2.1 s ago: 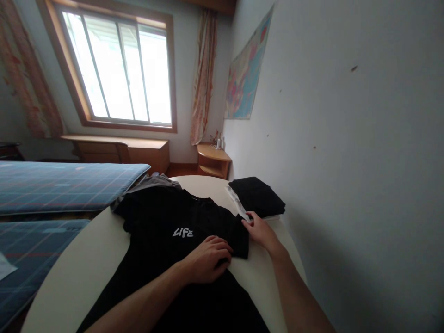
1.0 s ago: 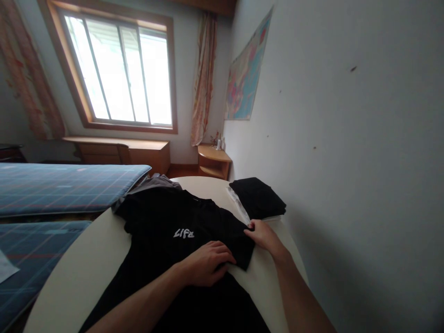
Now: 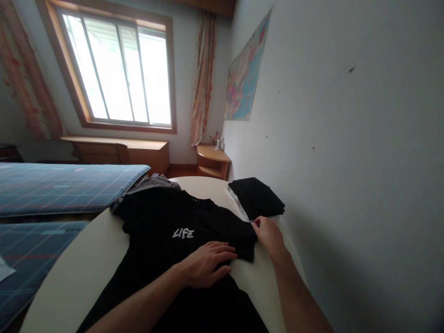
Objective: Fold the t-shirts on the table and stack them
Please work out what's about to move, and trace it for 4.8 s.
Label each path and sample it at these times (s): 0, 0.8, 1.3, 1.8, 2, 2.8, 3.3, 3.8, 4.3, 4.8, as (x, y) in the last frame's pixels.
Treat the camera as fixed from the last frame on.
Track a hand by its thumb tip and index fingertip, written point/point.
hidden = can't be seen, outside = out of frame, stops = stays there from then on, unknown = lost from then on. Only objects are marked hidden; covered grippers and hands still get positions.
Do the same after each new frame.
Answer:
black t-shirt with white LIFE print: (182, 258) (191, 256) (192, 254) (192, 255) (192, 255) (187, 260) (179, 247) (179, 246) (191, 264) (191, 264)
left hand: (230, 270)/(240, 257) (213, 207)/(214, 204) (210, 201)/(212, 200) (212, 211)/(212, 205) (208, 210)/(207, 204) (210, 229)/(211, 215) (219, 266)/(234, 256) (227, 270)/(242, 258) (207, 219)/(211, 213) (206, 223)/(210, 222)
right hand: (254, 224)/(255, 225) (227, 213)/(224, 208) (232, 210)/(226, 210) (220, 215)/(223, 208) (220, 215)/(224, 207) (251, 226)/(259, 231) (254, 232)/(257, 236) (243, 207)/(243, 208) (223, 220)/(222, 217) (223, 252)/(225, 253)

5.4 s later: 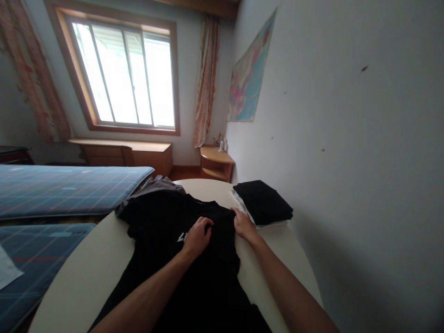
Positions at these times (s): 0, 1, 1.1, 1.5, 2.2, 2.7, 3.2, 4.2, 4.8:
black t-shirt with white LIFE print: (195, 270) (193, 265) (194, 262) (194, 259) (191, 257) (190, 254) (190, 252) (191, 249) (194, 248)
left hand: (209, 228)/(213, 226) (210, 228)/(209, 217) (209, 225)/(206, 214) (201, 235)/(200, 218) (181, 203)/(182, 199) (179, 191)/(180, 191) (178, 186)/(178, 187) (182, 193)/(185, 193) (196, 209)/(195, 199)
right hand: (236, 218)/(231, 210) (230, 211)/(226, 209) (231, 205)/(227, 204) (223, 204)/(226, 195) (206, 214)/(214, 206) (206, 213)/(215, 205) (206, 215)/(213, 202) (198, 205)/(202, 197) (205, 199)/(205, 196)

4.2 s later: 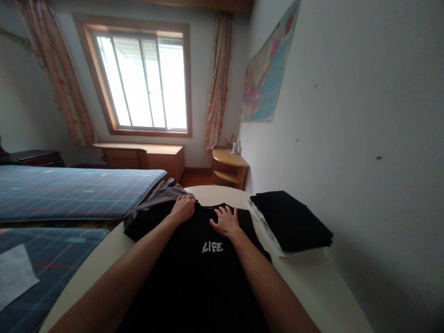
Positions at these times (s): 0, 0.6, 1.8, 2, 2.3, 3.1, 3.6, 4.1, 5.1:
black t-shirt with white LIFE print: (203, 273) (206, 273) (225, 296) (208, 285) (213, 303) (219, 304) (212, 299) (212, 297) (214, 300)
left hand: (193, 205)/(197, 204) (209, 225)/(207, 212) (232, 320)/(233, 278) outside outside (208, 323)/(216, 310) (152, 284)/(151, 286) (142, 276)/(141, 282) (153, 278)/(160, 273)
right hand: (210, 219)/(215, 209) (218, 213)/(219, 208) (263, 252)/(259, 234) (271, 272)/(271, 250) (279, 277)/(274, 267) (280, 290)/(276, 288) (274, 273)/(274, 276) (281, 272)/(283, 277) (275, 271)/(282, 280)

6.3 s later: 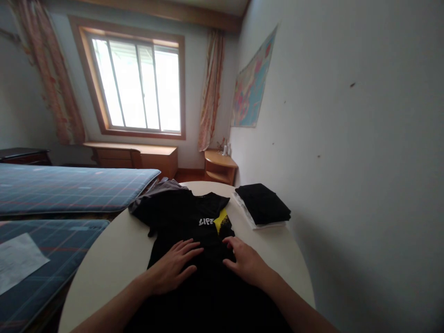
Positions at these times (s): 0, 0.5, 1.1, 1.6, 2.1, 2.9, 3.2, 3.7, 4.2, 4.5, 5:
black t-shirt with white LIFE print: (205, 259) (202, 260) (201, 258) (201, 257) (188, 240) (186, 240) (188, 240) (200, 236) (199, 238) (206, 245) (208, 260)
left hand: (195, 268)/(205, 250) (219, 221)/(221, 222) (215, 224)/(216, 220) (215, 226)/(218, 220) (212, 222)/(214, 218) (210, 224)/(210, 217) (215, 228)/(211, 218) (231, 224)/(225, 213) (233, 251)/(238, 233) (237, 299)/(253, 288) outside
right hand: (227, 263)/(223, 245) (259, 287)/(256, 281) (222, 289)/(216, 285) (224, 205)/(224, 202) (212, 198)/(208, 192) (212, 199)/(211, 195) (206, 205)/(209, 199) (221, 202)/(223, 197) (222, 203)/(222, 201) (228, 218)/(226, 214) (236, 235)/(232, 230)

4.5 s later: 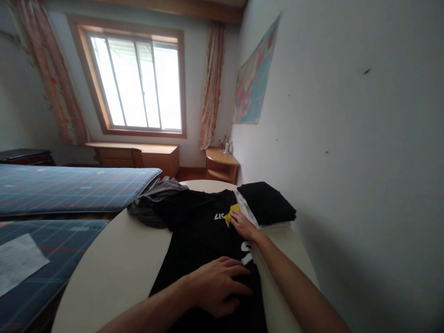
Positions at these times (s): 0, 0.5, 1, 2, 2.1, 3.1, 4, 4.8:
black t-shirt with white LIFE print: (207, 248) (208, 264) (209, 262) (210, 256) (214, 256) (204, 260) (204, 259) (199, 252)
left hand: (239, 308)/(257, 296) outside outside (220, 327)/(226, 315) (207, 306)/(213, 294) (165, 215)/(162, 208) (164, 211)/(154, 196) (178, 225)/(193, 208)
right hand: (229, 218)/(227, 214) (238, 237)/(233, 231) (238, 238)/(234, 232) (235, 240)/(234, 236) (234, 240)/(233, 234) (219, 269)/(213, 246) outside/(169, 326) unknown

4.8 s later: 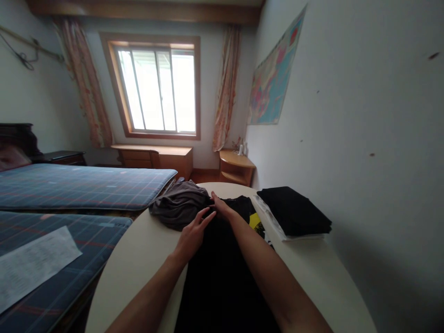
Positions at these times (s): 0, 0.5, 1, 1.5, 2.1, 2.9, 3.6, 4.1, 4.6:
black t-shirt with white LIFE print: (222, 261) (219, 258) (221, 259) (219, 259) (221, 260) (240, 261) (241, 266) (245, 270) (244, 269)
left hand: (199, 230)/(215, 213) (193, 226)/(195, 224) (199, 237)/(200, 228) (191, 232)/(196, 230) (194, 232)/(197, 231) (225, 248)/(234, 240) (227, 258)/(227, 256) (235, 263)/(236, 248) (233, 257)/(231, 236)

